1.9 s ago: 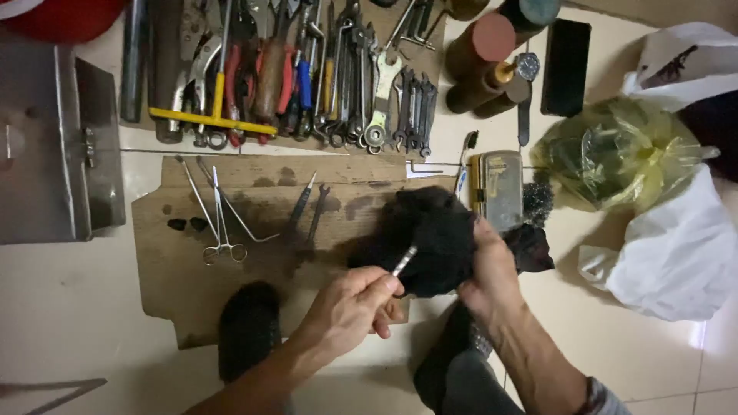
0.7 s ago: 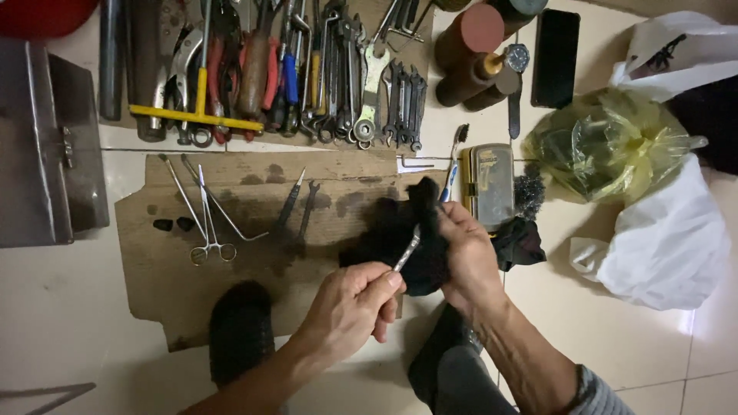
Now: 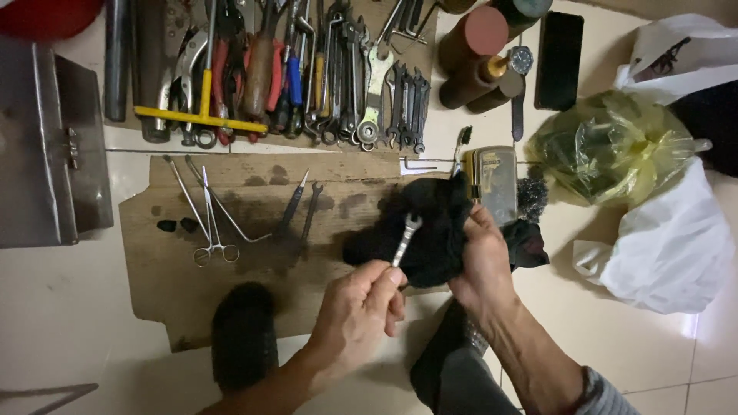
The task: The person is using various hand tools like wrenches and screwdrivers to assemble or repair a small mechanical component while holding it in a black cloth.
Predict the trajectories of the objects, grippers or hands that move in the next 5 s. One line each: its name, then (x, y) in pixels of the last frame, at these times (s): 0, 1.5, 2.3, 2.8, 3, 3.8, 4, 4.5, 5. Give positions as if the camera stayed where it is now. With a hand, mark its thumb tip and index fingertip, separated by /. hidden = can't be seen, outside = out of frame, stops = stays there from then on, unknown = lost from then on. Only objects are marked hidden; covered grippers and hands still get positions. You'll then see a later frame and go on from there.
black cloth: (421, 233) (393, 263) (405, 259) (409, 254) (406, 251) (404, 256) (404, 257) (403, 242) (400, 259)
small silver wrench: (400, 251) (387, 264) (379, 235) (393, 261) (389, 257) (395, 265) (385, 251) (366, 263) (396, 170)
left hand: (397, 275)/(405, 297) (386, 259)/(383, 260) (350, 217)/(351, 216) (372, 270)/(378, 275) (365, 253)/(367, 264) (381, 270)/(385, 276) (363, 260)/(368, 263) (355, 252)/(349, 263) (335, 245)/(342, 257)
right hand: (453, 216)/(460, 210) (397, 272)/(390, 276) (441, 247)/(425, 247) (432, 234)/(434, 247) (428, 252)/(434, 267) (422, 237)/(421, 242) (427, 241)/(423, 230) (378, 276)/(373, 261) (405, 187)/(395, 188)

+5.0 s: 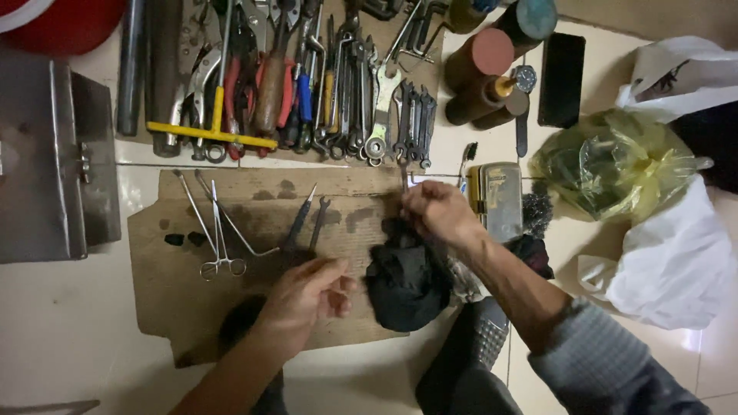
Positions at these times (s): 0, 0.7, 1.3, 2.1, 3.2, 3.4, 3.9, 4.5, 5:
black cloth: (408, 279) (408, 279) (405, 269) (417, 280) (423, 251) (431, 240) (431, 239) (440, 248) (423, 263)
small silver wrench: (405, 187) (397, 130) hidden hidden hidden hidden hidden hidden hidden
small dark wrench: (318, 225) (318, 225) (318, 225) (316, 229) (413, 289) (425, 277) (425, 278) (420, 274) (404, 295)
left hand: (344, 261)/(351, 273) (313, 266)/(313, 274) (317, 257)/(297, 259) (320, 252)/(300, 263) (412, 289)/(407, 287) (419, 292)/(417, 294) (418, 290)/(418, 300) (409, 295)/(408, 306) (386, 313)/(384, 321)
right hand: (413, 203)/(403, 204) (401, 136)/(394, 134) (413, 307)/(441, 274) (463, 297)/(454, 278) (422, 276)/(415, 274) (435, 243)/(441, 250) (441, 244)/(463, 259) (458, 256)/(468, 255) (442, 279)/(455, 287)

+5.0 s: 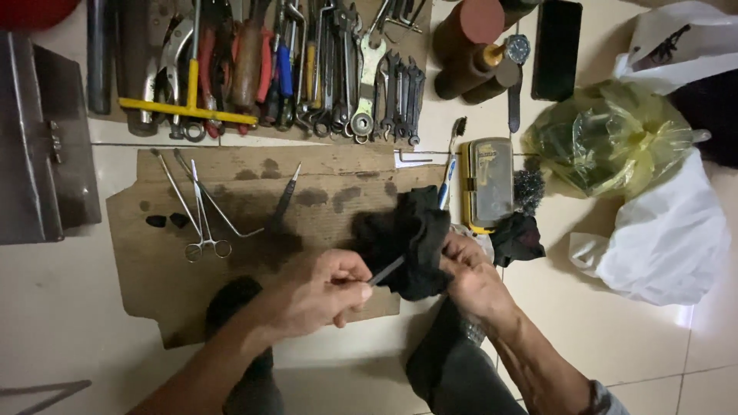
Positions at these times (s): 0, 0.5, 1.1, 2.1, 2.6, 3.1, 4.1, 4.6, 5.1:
black cloth: (409, 242) (421, 234) (413, 240) (413, 226) (410, 238) (407, 239) (411, 228) (394, 224) (389, 250)
small dark wrench: (384, 273) (398, 276) (394, 281) (401, 266) (395, 281) (396, 272) (399, 254) hidden hidden
left hand: (368, 291)/(366, 300) (389, 292)/(395, 302) (379, 293)/(385, 303) (388, 281)/(410, 291) (391, 281)/(398, 302) (390, 280)/(399, 301) (382, 274)/(378, 309) (382, 271)/(386, 280) (371, 251)/(374, 256)
right hand: (428, 258)/(441, 265) (428, 245)/(434, 256) (434, 251)/(431, 264) (429, 234)/(440, 256) (404, 256)/(411, 273) (398, 261)/(407, 275) (431, 227)/(427, 226) (398, 251)/(411, 251) (378, 274)/(371, 287)

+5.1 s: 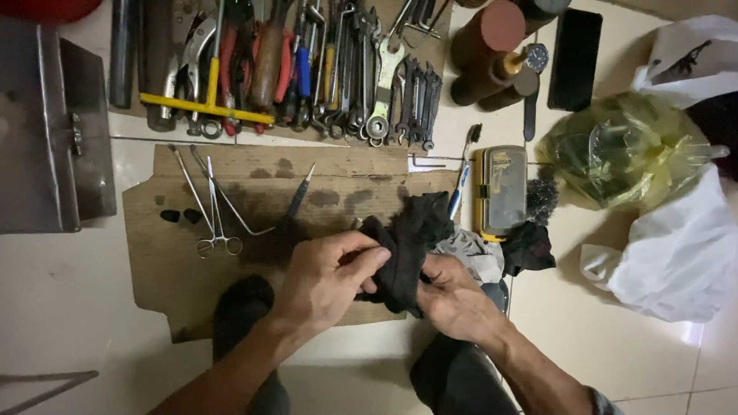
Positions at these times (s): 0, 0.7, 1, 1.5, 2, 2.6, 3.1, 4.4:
black cloth: (404, 254) (407, 252) (425, 254) (424, 238) (424, 234) (412, 249) (409, 250) (439, 238)
small dark wrench: hidden hidden (393, 258) (384, 242) (393, 279) (374, 276) hidden hidden
left hand: (386, 254)/(387, 259) (389, 264)/(393, 269) (351, 244)/(358, 245) (342, 234)/(347, 240) (387, 283)/(394, 295) (353, 276)/(356, 286) (385, 282)/(388, 294) (400, 256)/(401, 263)
right hand: (391, 277)/(384, 290) (410, 282)/(430, 300) (453, 270)/(440, 270) (433, 260)/(421, 274) (440, 238)/(440, 244) (422, 277)/(433, 297) (416, 257)/(425, 274) (448, 246)/(447, 237)

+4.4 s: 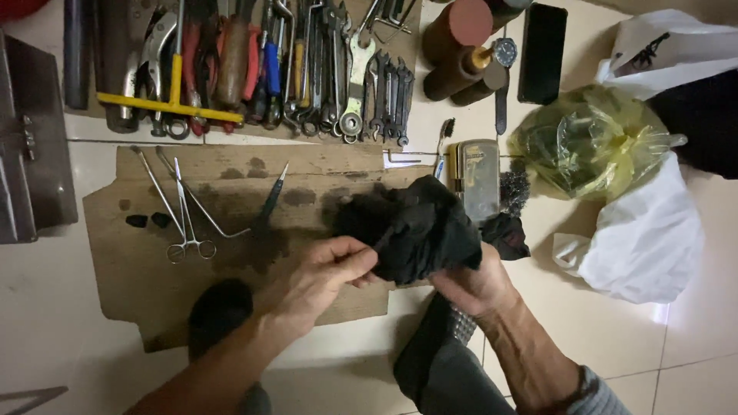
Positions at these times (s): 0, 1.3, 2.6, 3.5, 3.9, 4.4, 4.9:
black cloth: (413, 233) (384, 241) (373, 258) (365, 263) (365, 263) (369, 261) (362, 265)
small dark wrench: hidden hidden (343, 259) (367, 163) (379, 110) hidden hidden
left hand: (374, 252)/(376, 259) (372, 277)/(371, 285) (324, 235)/(330, 228) (320, 241)/(322, 236) (308, 251)/(317, 248) (308, 255)/(318, 253) (319, 270)/(322, 248)
right hand: (422, 240)/(420, 232) (392, 273)/(392, 266) (402, 302)/(395, 305) (365, 184)/(362, 194) (384, 107)/(383, 109) (374, 279)/(387, 246) (391, 299)/(395, 293)

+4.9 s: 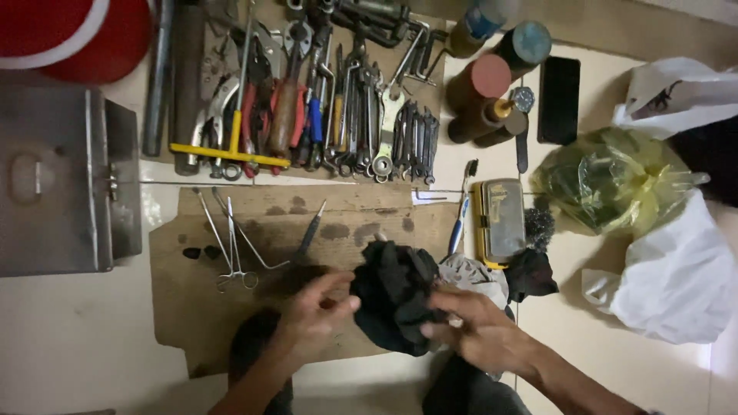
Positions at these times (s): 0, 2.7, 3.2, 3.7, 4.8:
black cloth: (395, 295) hidden hidden (421, 324) (571, 392)
dark metal clamp tool: (371, 21) (371, 21) (375, 41) (400, 68) (314, 289)
left hand: (353, 300)/(355, 279) (370, 37)/(376, 18) (375, 36)/(375, 36) (397, 101)/(395, 83) (329, 298)/(300, 283)

